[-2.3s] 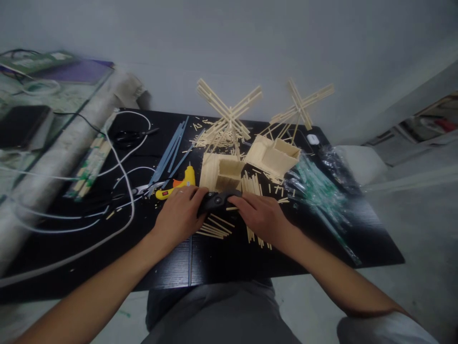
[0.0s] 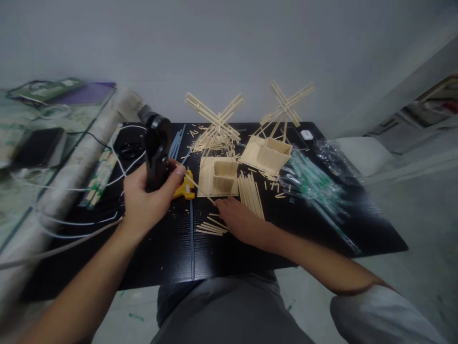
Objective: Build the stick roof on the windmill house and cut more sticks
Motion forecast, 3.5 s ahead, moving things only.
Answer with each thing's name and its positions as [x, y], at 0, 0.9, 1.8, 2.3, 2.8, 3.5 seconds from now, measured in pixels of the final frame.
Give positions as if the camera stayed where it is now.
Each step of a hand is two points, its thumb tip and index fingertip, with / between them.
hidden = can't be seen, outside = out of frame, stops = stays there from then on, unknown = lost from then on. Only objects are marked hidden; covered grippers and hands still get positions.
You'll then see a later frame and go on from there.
black cutting pliers: [156, 148] [209, 160] [206, 170] [184, 184] [188, 202] [201, 206]
thin wooden stick: [195, 184] [215, 187] [214, 192] [212, 190] [206, 194] [204, 192]
left hand: [182, 168]/[177, 169] [209, 175]/[208, 176] [209, 184]/[210, 181] [187, 196]/[186, 186] [179, 210]/[179, 196] [188, 213]/[190, 199]
right hand: [223, 215]/[214, 214] [213, 203]/[217, 198] [212, 210]/[208, 198] [212, 210]/[209, 193] [213, 209]/[210, 190] [216, 207]/[210, 191]

